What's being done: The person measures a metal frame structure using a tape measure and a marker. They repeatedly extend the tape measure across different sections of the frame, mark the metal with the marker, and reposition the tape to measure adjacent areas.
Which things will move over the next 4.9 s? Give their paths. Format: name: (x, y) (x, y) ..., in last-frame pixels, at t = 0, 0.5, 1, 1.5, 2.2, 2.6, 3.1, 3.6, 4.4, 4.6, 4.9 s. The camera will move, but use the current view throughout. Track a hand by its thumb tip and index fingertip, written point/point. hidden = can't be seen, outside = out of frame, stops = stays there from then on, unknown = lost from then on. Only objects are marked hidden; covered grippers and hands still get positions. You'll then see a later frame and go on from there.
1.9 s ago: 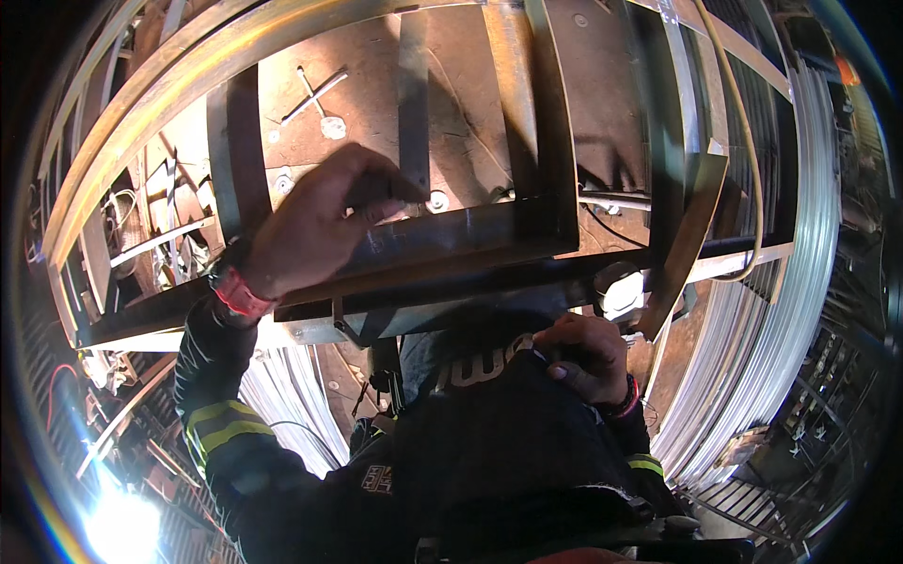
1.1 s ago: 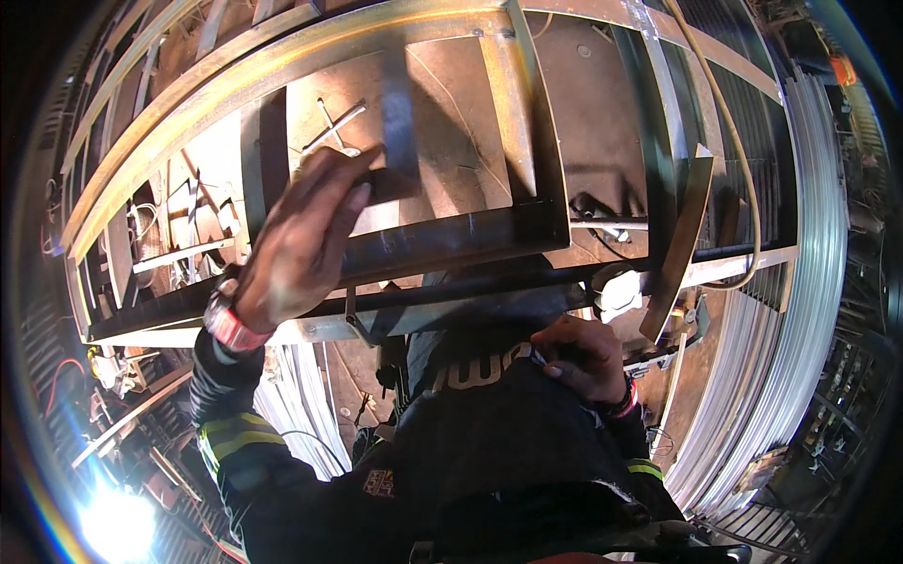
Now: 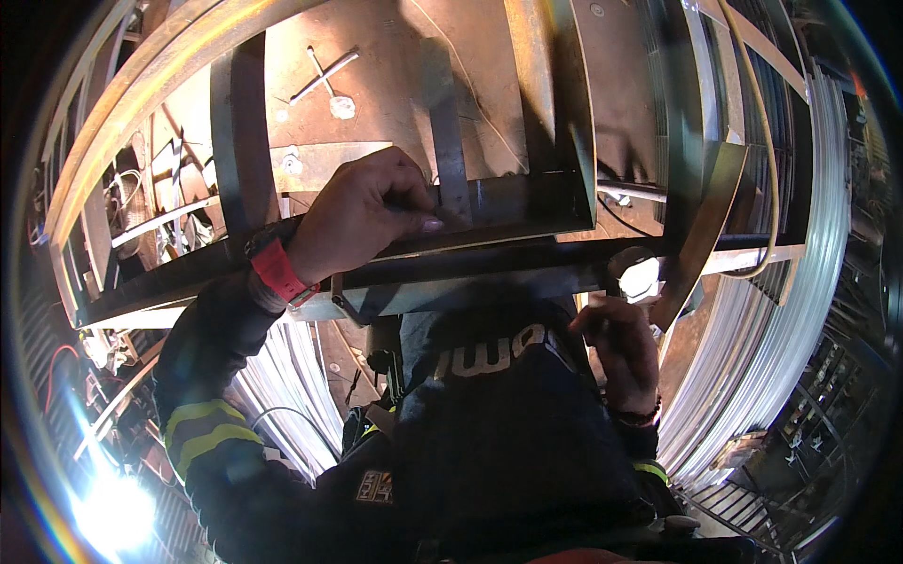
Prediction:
white chalk marker: hidden hidden hidden (668, 273) (505, 217) (500, 218) (496, 210) (492, 200) (493, 219) (489, 221) (491, 213)
right hand: (588, 345)/(596, 301) (672, 333)/(679, 305) (693, 315)/(705, 277) (673, 304)/(686, 264) (525, 214)/(496, 202) (512, 222)/(490, 206) (506, 148)/(507, 137) (505, 201)/(501, 186) (500, 223)/(494, 217) (500, 207)/(498, 210) (504, 215)/(500, 205)

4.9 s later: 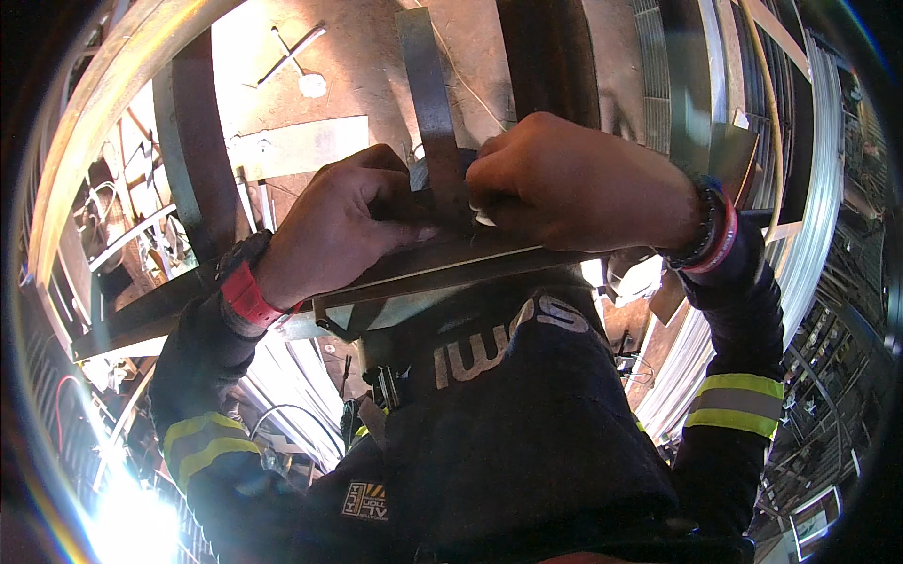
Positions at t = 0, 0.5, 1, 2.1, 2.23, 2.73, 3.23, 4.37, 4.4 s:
steel try square: (436, 130) (438, 125) (403, 139) (326, 168) stops
white chalk marker: (483, 217) (486, 229) (702, 267) (549, 387) (540, 390) (522, 390) (362, 236) (361, 210) (359, 210)
left hand: (430, 237)/(416, 211) (424, 235)/(416, 211) (391, 232)/(377, 218) (321, 259)/(317, 238) (320, 259)/(315, 240) (317, 264)/(309, 250) (312, 261)/(305, 254) stops
right hand: (498, 219)/(493, 207) (499, 229)/(493, 221) (738, 288)/(742, 260) (551, 406)/(568, 378) (543, 403)/(560, 380) (535, 398)/(540, 378) (380, 230)/(381, 223) (362, 232)/(362, 228) (358, 234)/(358, 229)

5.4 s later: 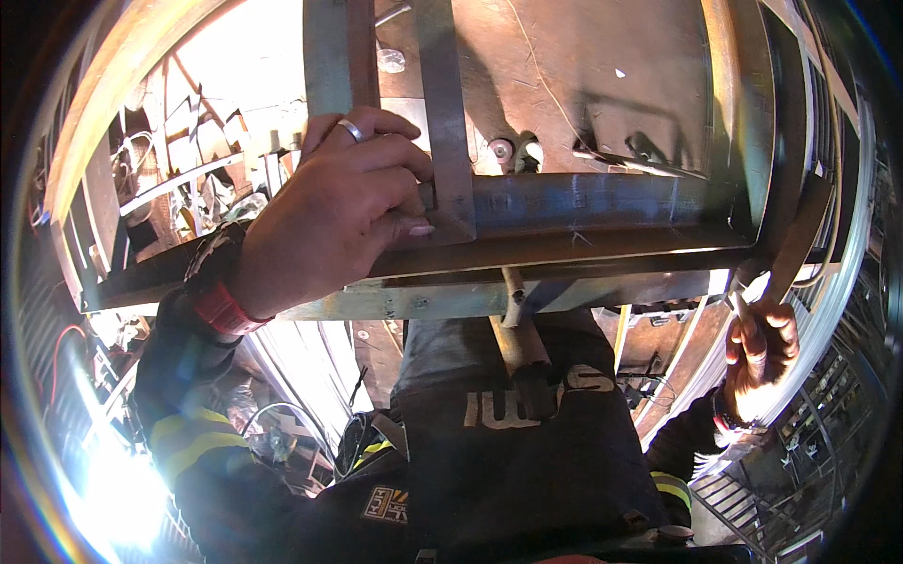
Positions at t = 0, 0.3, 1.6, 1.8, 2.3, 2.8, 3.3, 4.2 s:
steel try square: (447, 130) (404, 135) (421, 144) (427, 136) (428, 139) (423, 136) (423, 133) (333, 150)
white chalk marker: (739, 306) (729, 320) (705, 324) (604, 271) (531, 238) (468, 213) (456, 231) (677, 291)
left hand: (413, 232)/(405, 216) (370, 232)/(364, 219) (387, 221)/(377, 204) (382, 219)/(376, 204) (363, 206)/(368, 197) (381, 222)/(371, 201) (387, 221)/(369, 205) (301, 232)/(304, 215)
right hand: (753, 327)/(761, 311) (740, 342)/(748, 328) (712, 356)/(736, 328) (636, 310)/(650, 268) (471, 222)/(488, 223) (489, 203)/(499, 199) (466, 229)/(472, 219) (689, 317)/(692, 277)

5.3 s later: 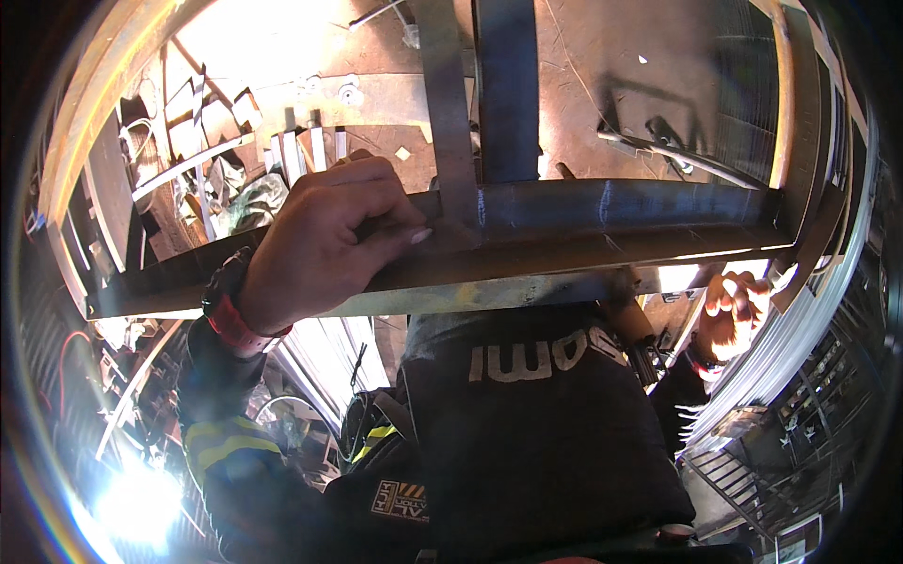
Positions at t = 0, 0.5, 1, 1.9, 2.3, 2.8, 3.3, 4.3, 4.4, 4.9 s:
steel try square: (450, 138) (456, 135) (457, 127) (456, 128) (455, 134) (452, 137) (453, 137) (438, 139) (438, 138) (322, 159)
white chalk marker: hidden hidden (683, 333) (635, 277) (501, 229) (495, 277) (483, 233) hidden hidden hidden
left hand: (409, 233)/(402, 225) (412, 243)/(406, 234) (418, 237)/(407, 230) (416, 237)/(411, 228) (409, 240)/(405, 231) (413, 242)/(405, 230) (407, 238)/(397, 230) (415, 188)/(401, 158) (406, 186)/(392, 153) (302, 231)/(286, 214)
right hand: (738, 304)/(748, 283) (766, 385)/(777, 354) (697, 351)/(711, 319) (660, 282)/(663, 252) (518, 227)/(522, 214) (507, 261)/(520, 267) (490, 232)/(492, 224) (760, 434)/(768, 410) (744, 450)/(751, 428) (648, 467)/(657, 445)

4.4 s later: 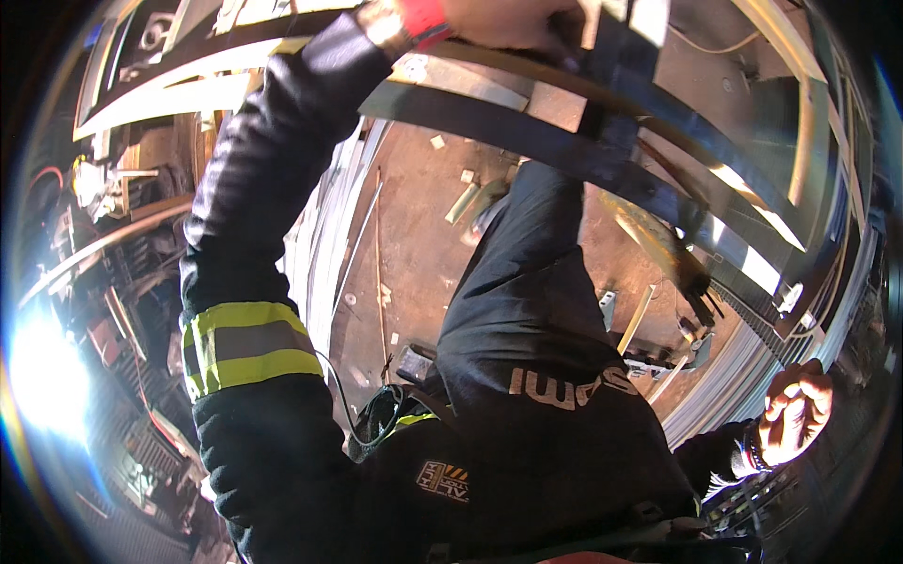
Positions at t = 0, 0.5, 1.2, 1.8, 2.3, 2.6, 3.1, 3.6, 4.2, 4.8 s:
steel try square: (607, 39) (510, 6) (496, 7) (496, 8) (499, 11) (500, 8) (496, 15) outside outside outside
white chalk marker: hidden hidden (630, 336) (535, 59) (522, 51) (515, 47) (540, 20) (691, 197) (570, 151) (541, 58)
left hand: (565, 59)/(556, 40) (455, 42)/(445, 25) (431, 63)/(428, 50) (432, 60)/(426, 48) (426, 64)/(421, 50) (437, 58)/(432, 46) (433, 60)/(423, 49) (370, 51)/(370, 37) (343, 54)/(340, 47) (339, 53)/(338, 46)
right hand: (797, 405)/(801, 382) (709, 429)/(714, 408) (626, 344)/(646, 312) (549, 66)/(557, 59) (512, 70)/(526, 82) (534, 34)/(543, 57) (554, 11)/(556, 22) (733, 206)/(723, 203) (605, 151)/(612, 145) (409, 51)/(422, 63)

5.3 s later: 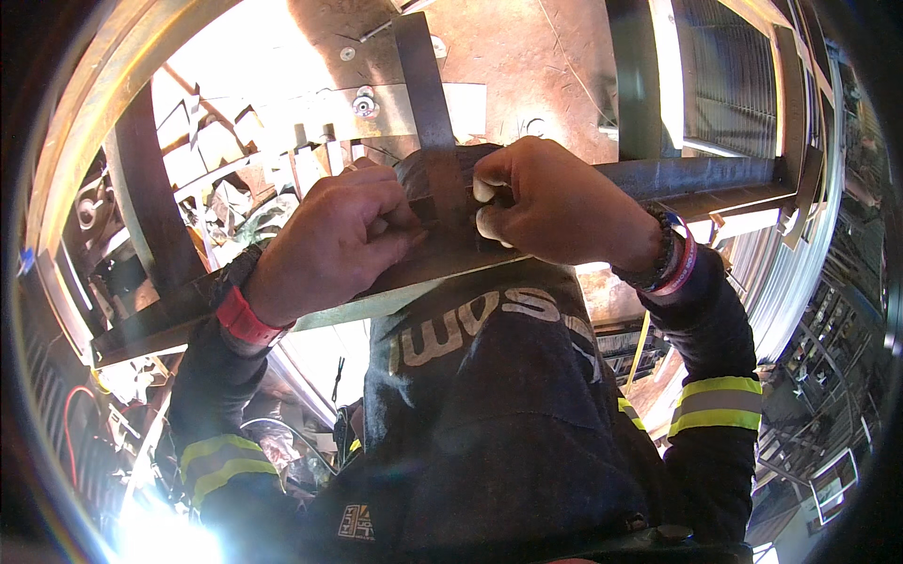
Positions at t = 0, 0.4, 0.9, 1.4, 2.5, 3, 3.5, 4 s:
steel try square: (436, 138) (425, 140) (309, 179) (338, 167) (336, 162) (329, 166) stops
white chalk marker: (626, 213) (601, 167) (648, 262) (600, 281) (379, 213) (376, 214) (384, 211) (398, 206)
left hand: (407, 240)/(399, 230) (405, 237)/(396, 228) (297, 269)/(286, 260) (321, 260)/(312, 253) stops
right hand: (487, 215)/(490, 211) (638, 157)/(619, 148) (675, 262)/(668, 249) (625, 276)/(622, 264) (381, 238)/(396, 231) (374, 242)/(390, 234) (375, 229)/(387, 234) (412, 191)/(405, 159)

